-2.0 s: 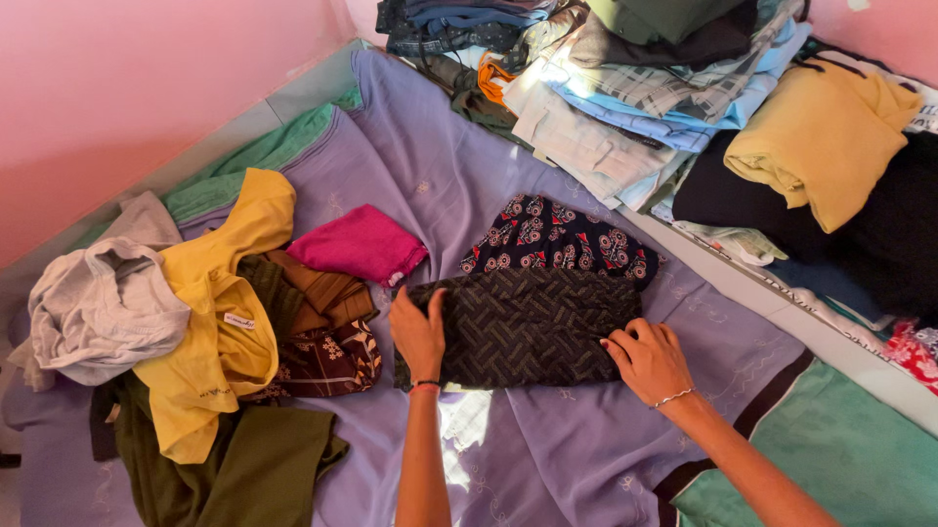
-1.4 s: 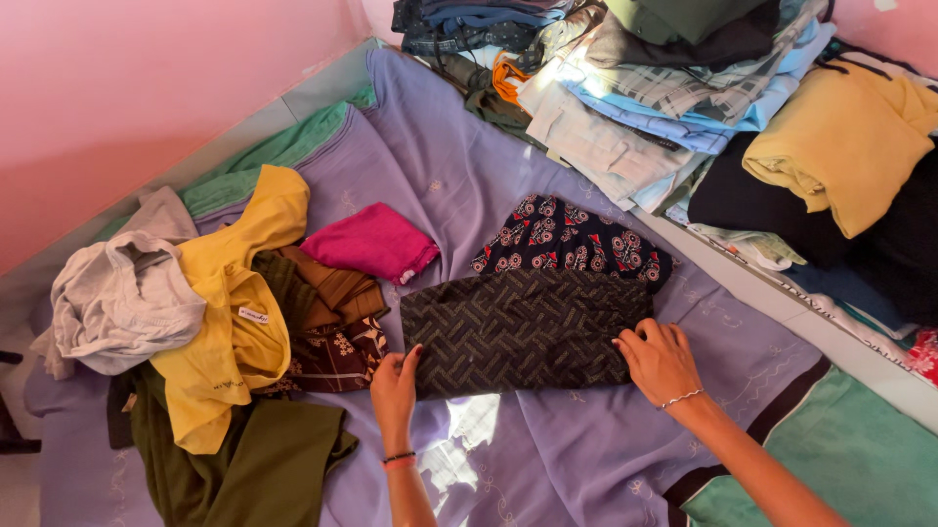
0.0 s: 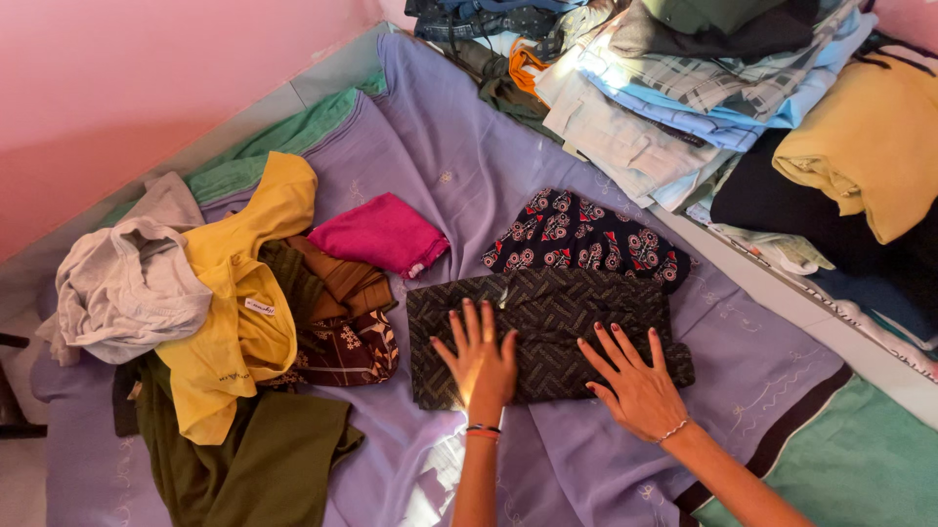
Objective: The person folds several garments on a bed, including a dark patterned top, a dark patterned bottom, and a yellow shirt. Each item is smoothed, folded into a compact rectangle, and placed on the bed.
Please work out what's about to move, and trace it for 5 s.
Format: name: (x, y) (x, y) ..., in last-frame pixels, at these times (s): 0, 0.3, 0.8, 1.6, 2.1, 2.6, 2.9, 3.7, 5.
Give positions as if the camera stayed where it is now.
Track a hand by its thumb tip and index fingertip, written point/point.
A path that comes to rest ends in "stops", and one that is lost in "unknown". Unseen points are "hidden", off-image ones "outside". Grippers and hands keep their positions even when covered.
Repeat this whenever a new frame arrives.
dark herringbone-patterned garment: (542, 337) (543, 340) (543, 340) (548, 343) (547, 343) (556, 343) (565, 340) (486, 391) (515, 384)
left hand: (514, 332)/(488, 302) (485, 328)/(459, 301) (545, 317)/(531, 286) (486, 327)/(473, 299) (486, 330)/(473, 305) (448, 349)/(419, 357) (462, 343)/(458, 342) (390, 374)/(398, 359) (584, 422)/(549, 354)
right hand: (591, 386)/(584, 340) (588, 389)/(579, 345) (578, 356)/(577, 309) (589, 338)/(607, 291) (489, 284)/(496, 274) (523, 318)/(528, 293) (533, 325)/(537, 301) (461, 361)/(445, 337) (568, 342)/(565, 332)

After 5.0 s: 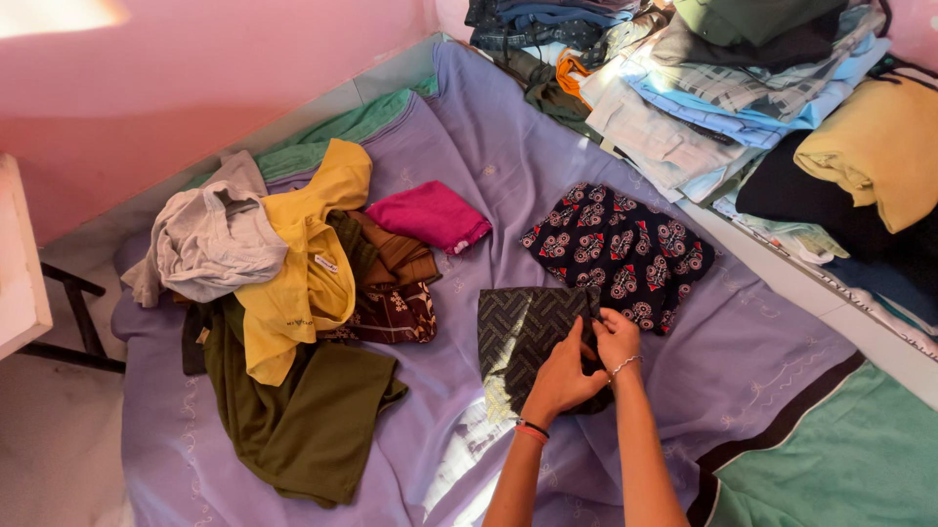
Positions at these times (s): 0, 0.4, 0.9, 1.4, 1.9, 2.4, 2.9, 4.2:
dark herringbone-patterned garment: (542, 348) (539, 345) (544, 342) (529, 330) (525, 324) (530, 333) (534, 350) (533, 357)
left hand: (605, 375)/(576, 318) (575, 355)/(550, 323) (526, 355)/(521, 321) (527, 332)/(518, 298) (527, 332)/(515, 298) (529, 334)/(518, 302) (515, 343)/(501, 312) (495, 354)/(497, 343)
right hand: (594, 319)/(591, 311) (592, 315)/(601, 299) (537, 339)/(547, 309) (532, 321)/(539, 288) (534, 323)/(542, 290) (534, 324)/(544, 290) (543, 335)/(549, 301) (570, 354)/(591, 352)

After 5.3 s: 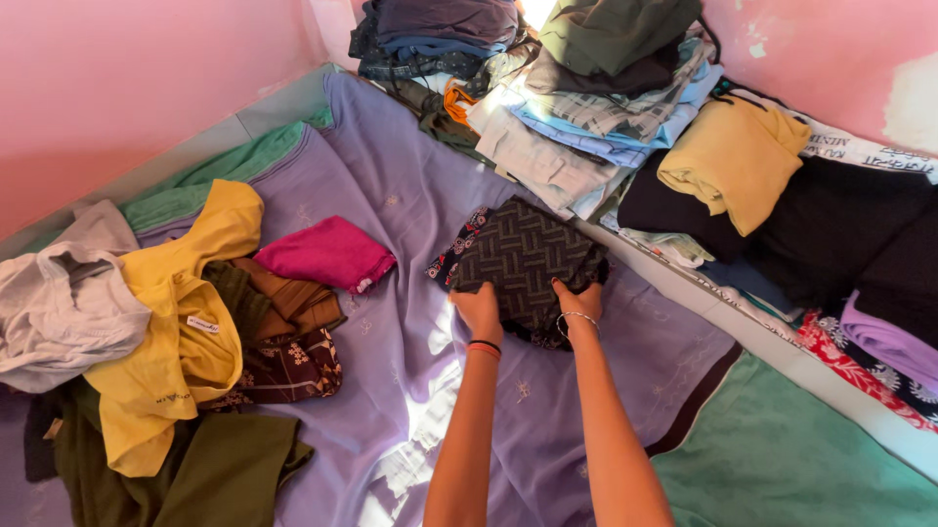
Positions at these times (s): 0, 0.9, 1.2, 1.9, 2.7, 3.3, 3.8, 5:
dark herringbone-patterned garment: (528, 268) (518, 226) (515, 226) (527, 257) (532, 284) stops
mustard yellow T-shirt: (173, 322) (173, 322) (173, 322) (173, 322) (173, 322) (215, 323) (339, 293) (361, 330)
left hand: (487, 284)/(464, 279) (530, 265)/(520, 236) (530, 265)/(520, 235) (528, 280)/(515, 250) (314, 347)/(289, 338) (181, 398)/(175, 391) (229, 359)/(237, 355) (374, 437)/(370, 428)
right hand: (555, 281)/(584, 277) (539, 260)/(552, 232) (538, 259)/(552, 232) (534, 274)/(548, 243) (325, 340)/(322, 312) (286, 338)/(285, 326) (457, 218)/(445, 220) (458, 274)/(448, 260)

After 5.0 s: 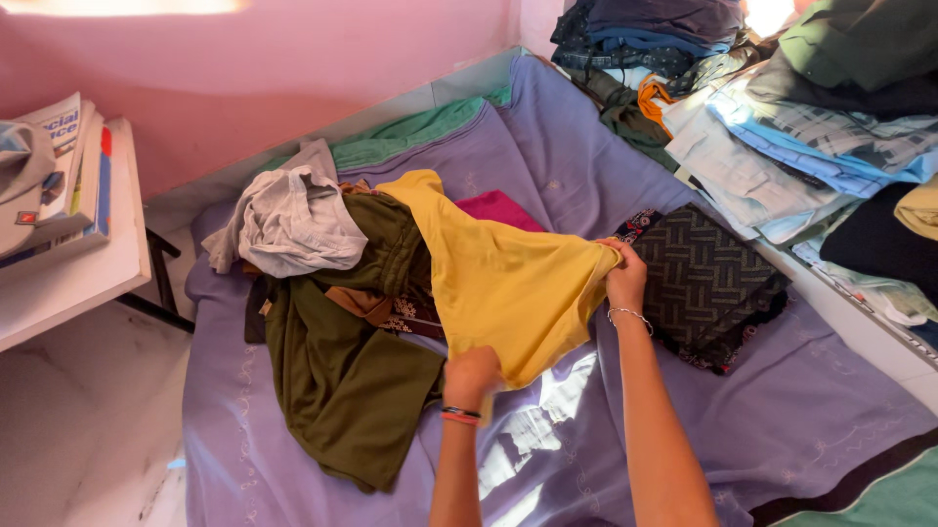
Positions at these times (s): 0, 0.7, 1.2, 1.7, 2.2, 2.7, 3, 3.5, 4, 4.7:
mustard yellow T-shirt: (506, 285) (477, 251) (578, 263) (584, 289) (588, 295) (632, 304) (634, 310) (618, 302) (610, 309) (612, 315)
left hand: (498, 381)/(495, 372) (472, 311)/(454, 302) (641, 326)/(624, 324) (655, 363)/(660, 334) (554, 340)/(529, 332) (536, 304)/(537, 295) (532, 305)/(536, 297) (468, 329)/(466, 319) (492, 335)/(485, 326) (450, 336)/(461, 331)
right hand: (603, 258)/(597, 242) (515, 166)/(506, 148) (659, 189)/(642, 178) (684, 285)/(685, 288) (658, 353)/(655, 346) (751, 367)/(775, 367) (562, 353)/(570, 320) (663, 339)/(652, 329) (616, 339)/(631, 311) (590, 369)/(588, 348)

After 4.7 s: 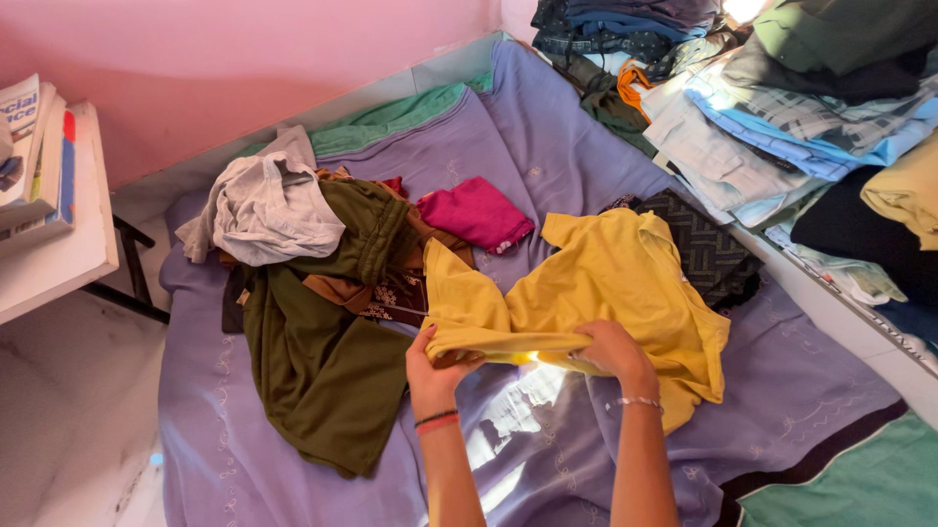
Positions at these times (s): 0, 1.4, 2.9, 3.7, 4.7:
mustard yellow T-shirt: (594, 303) (519, 294) (538, 329) (508, 302) (524, 311)
left hand: (433, 327)/(444, 321) (358, 382)/(349, 338) (603, 422)/(615, 391) (547, 337)/(537, 344) (605, 339)/(588, 329)
right hand: (573, 356)/(571, 335) (748, 289)/(733, 270) (753, 420)/(757, 421) (678, 286)/(689, 266) (733, 315)/(740, 321)

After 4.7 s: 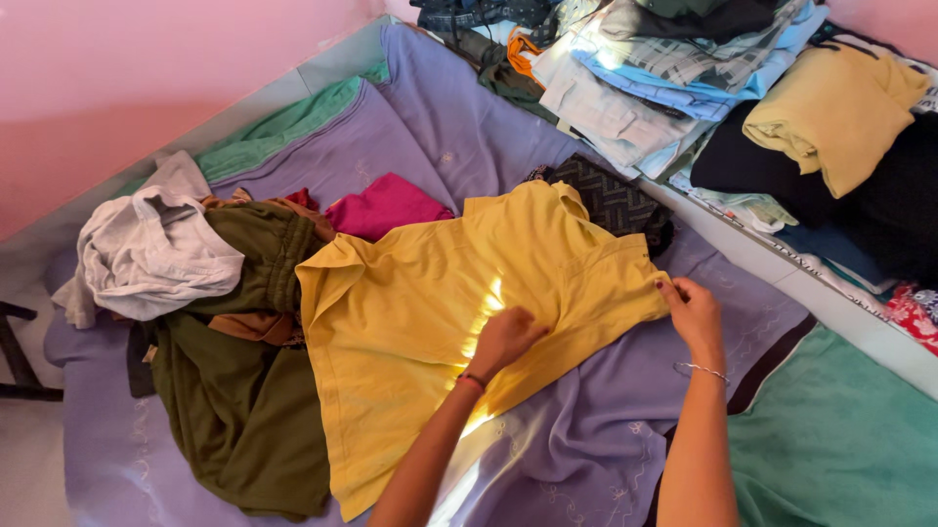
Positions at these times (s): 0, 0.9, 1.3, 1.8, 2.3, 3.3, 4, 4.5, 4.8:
mustard yellow T-shirt: (462, 315) (452, 316) (452, 315) (461, 319) (466, 317) (471, 299) stops
left hand: (545, 329)/(528, 321) (545, 267)/(523, 233) (536, 280)/(521, 247) (402, 385)/(402, 380) (451, 470)/(439, 445) (340, 391)/(343, 387) (341, 376)/(310, 373) (349, 401)/(328, 416) (352, 422)/(330, 436)
right hand: (660, 283)/(668, 287) (637, 263)/(643, 260) (612, 243)/(615, 237) (543, 295)/(534, 289) (562, 325)/(549, 323) (546, 315)/(547, 291) (540, 282)/(533, 271) (484, 363)/(473, 359) (403, 364)/(398, 348)

